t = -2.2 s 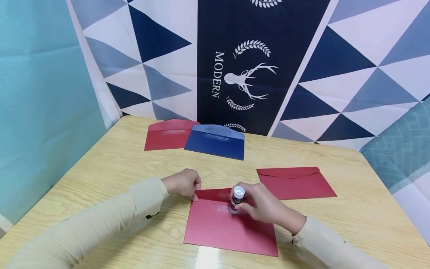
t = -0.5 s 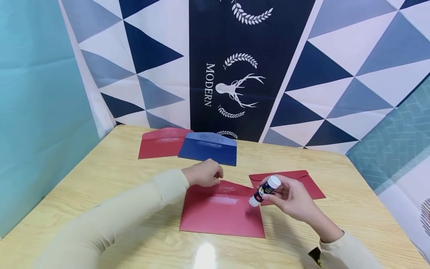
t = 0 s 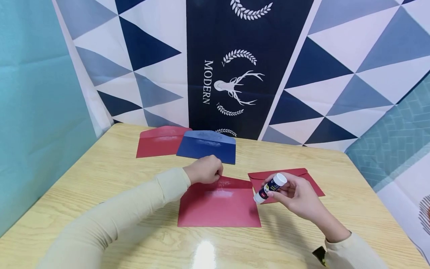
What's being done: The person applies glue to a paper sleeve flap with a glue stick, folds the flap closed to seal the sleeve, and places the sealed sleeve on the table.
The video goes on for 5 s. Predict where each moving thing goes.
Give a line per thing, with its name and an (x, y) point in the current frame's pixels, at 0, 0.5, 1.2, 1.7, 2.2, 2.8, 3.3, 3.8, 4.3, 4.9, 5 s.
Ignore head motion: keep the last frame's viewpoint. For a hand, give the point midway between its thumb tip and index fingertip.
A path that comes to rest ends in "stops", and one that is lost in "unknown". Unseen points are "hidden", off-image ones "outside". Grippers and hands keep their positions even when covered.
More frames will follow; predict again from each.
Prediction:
left hand: (227, 178) (221, 191) (226, 195) (216, 191) (214, 190) (205, 189) (212, 188) (212, 188) (221, 193) (232, 193) (233, 193)

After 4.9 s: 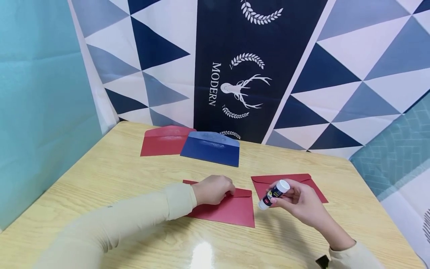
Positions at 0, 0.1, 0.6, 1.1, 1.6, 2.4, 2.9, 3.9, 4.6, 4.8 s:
glue stick: (273, 194) (275, 194) (275, 190) (276, 192) (280, 191) (289, 190) (294, 191) (291, 193) stops
red paper envelope: (218, 204) (218, 204) (218, 205) (217, 203) (217, 204) (217, 201) (227, 192) (280, 166) (280, 170) (280, 170)
left hand: (235, 195) (237, 195) (230, 195) (222, 195) (200, 189) (193, 193) (210, 171) (267, 154) (267, 157) (260, 156)
right hand: (277, 196) (278, 194) (279, 191) (279, 192) (284, 191) (295, 190) (299, 190) (296, 192) stops

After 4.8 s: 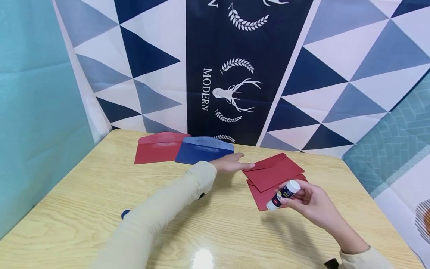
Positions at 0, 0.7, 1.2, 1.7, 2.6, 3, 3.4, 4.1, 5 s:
glue stick: (283, 195) (281, 195) (282, 196) (281, 196) (277, 196) (275, 194) (275, 196) (256, 202) (219, 199)
blue paper envelope: (205, 153) (207, 156) (207, 160) (204, 172) (204, 193) (204, 203) (206, 208) (218, 225) (219, 225)
left hand: (254, 159) (210, 157) (210, 166) (206, 184) unknown
right hand: (288, 196) (286, 196) (286, 197) (284, 197) (281, 197) (280, 196) (279, 197) (259, 203) (221, 202)

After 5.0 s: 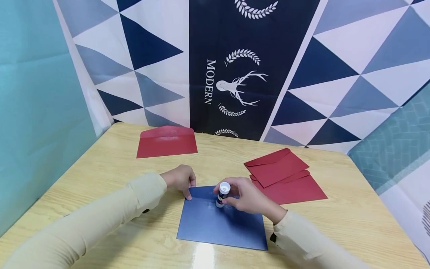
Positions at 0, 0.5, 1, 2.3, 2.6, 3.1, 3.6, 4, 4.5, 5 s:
glue stick: (222, 195) (215, 195) (213, 194) (235, 198) (240, 200) (216, 196) (215, 195) (227, 197) (237, 199) (237, 197)
right hand: (224, 198) (215, 198) (214, 197) (239, 203) (242, 204) (219, 201) (217, 199) (229, 201) (238, 202) (239, 201)

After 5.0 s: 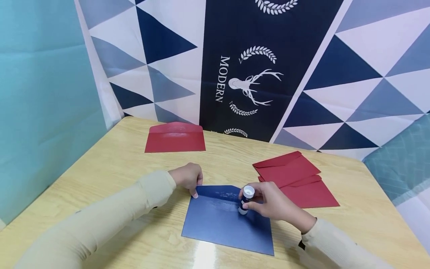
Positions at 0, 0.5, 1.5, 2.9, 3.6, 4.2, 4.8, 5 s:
glue stick: (246, 200) (232, 198) (226, 197) (244, 196) (218, 198) (231, 200) (246, 203) (248, 203)
right hand: (248, 203) (236, 202) (228, 200) (246, 201) (220, 202) (233, 204) (248, 207) (250, 207)

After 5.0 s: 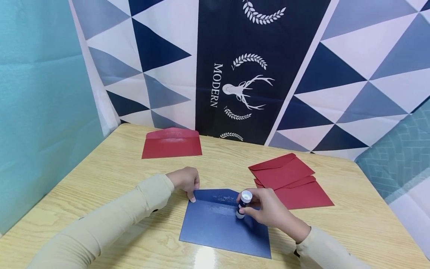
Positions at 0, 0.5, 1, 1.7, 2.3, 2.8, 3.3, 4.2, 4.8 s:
glue stick: (244, 204) (246, 204) (248, 200) (266, 194) (272, 196) stops
blue paper envelope: (226, 228) (226, 227) (227, 225) (219, 222) (219, 222) (218, 223) (218, 221) (215, 202) (214, 206)
left hand: (201, 196) (201, 197) (202, 197) (194, 192) (217, 186) (232, 189) (231, 186) (225, 184) (227, 195)
right hand: (245, 208) (247, 207) (251, 202) (266, 196) (273, 197) stops

